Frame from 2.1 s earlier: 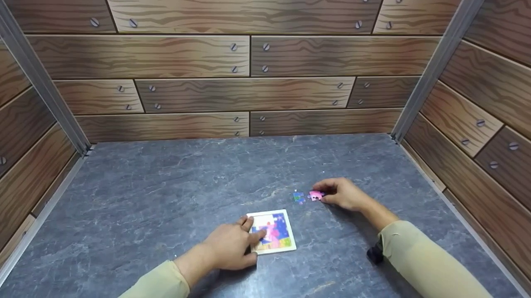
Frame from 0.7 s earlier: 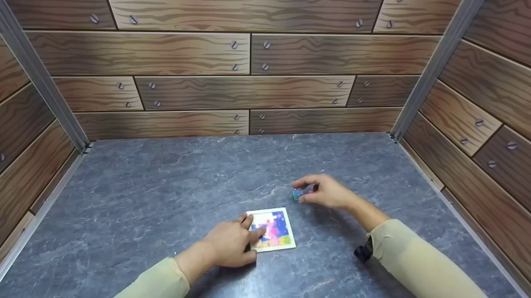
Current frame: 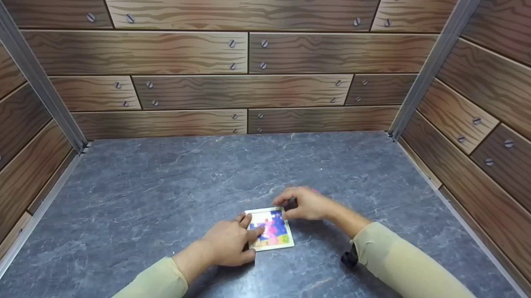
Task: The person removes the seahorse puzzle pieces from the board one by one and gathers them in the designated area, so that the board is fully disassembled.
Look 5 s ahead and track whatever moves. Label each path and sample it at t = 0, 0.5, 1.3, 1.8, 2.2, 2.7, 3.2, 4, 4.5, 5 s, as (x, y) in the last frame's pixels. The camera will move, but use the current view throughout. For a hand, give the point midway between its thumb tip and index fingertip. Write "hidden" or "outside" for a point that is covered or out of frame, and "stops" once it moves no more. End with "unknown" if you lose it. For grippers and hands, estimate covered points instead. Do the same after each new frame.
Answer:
left hand: (268, 241) (268, 241) (272, 240) (279, 240) stops

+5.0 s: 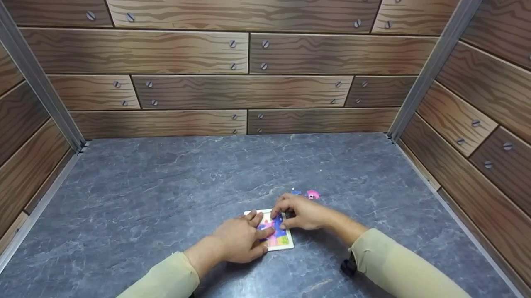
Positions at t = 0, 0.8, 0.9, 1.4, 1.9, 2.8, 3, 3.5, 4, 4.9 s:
dark blue starry puzzle piece: (278, 218) (277, 216) (278, 217) (278, 216) (277, 216) (280, 211) (282, 209) (294, 199) (309, 191) (325, 191)
right hand: (284, 225) (284, 221) (284, 221) (284, 220) (283, 219) (287, 214) (289, 211) (301, 201) (315, 193) (332, 192)

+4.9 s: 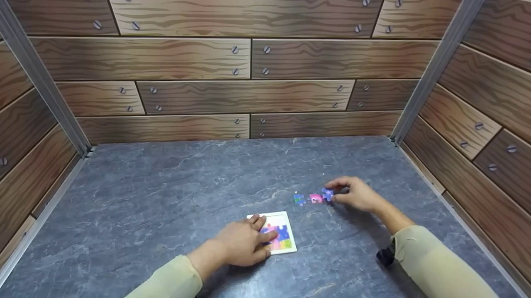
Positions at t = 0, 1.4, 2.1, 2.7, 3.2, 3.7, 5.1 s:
left hand: (283, 243) (284, 243) (283, 243) (273, 252) (269, 256) stops
right hand: (334, 196) (340, 198) (335, 196) (308, 205) (283, 216) (272, 225) (269, 233)

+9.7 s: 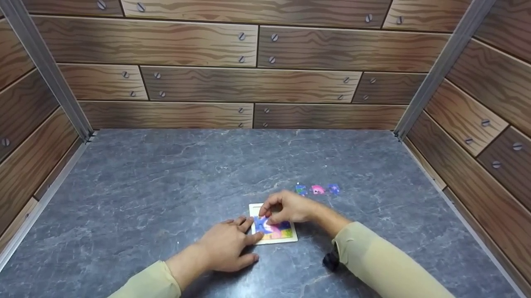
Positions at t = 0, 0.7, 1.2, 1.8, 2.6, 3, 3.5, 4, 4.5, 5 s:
blue and white puzzle piece: (262, 222) (262, 222) (262, 219) (276, 208) (297, 207) (304, 208) stops
right hand: (273, 222) (273, 222) (273, 220) (287, 209) (307, 209) (315, 210) stops

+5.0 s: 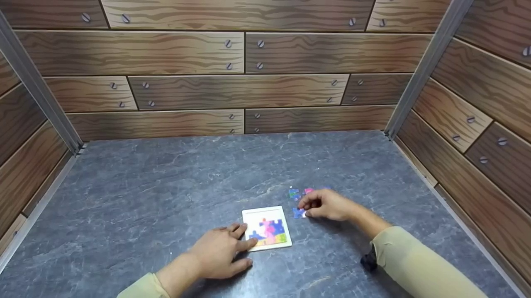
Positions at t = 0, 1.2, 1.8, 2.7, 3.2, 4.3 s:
right hand: (310, 215) (296, 213) (277, 225) stops

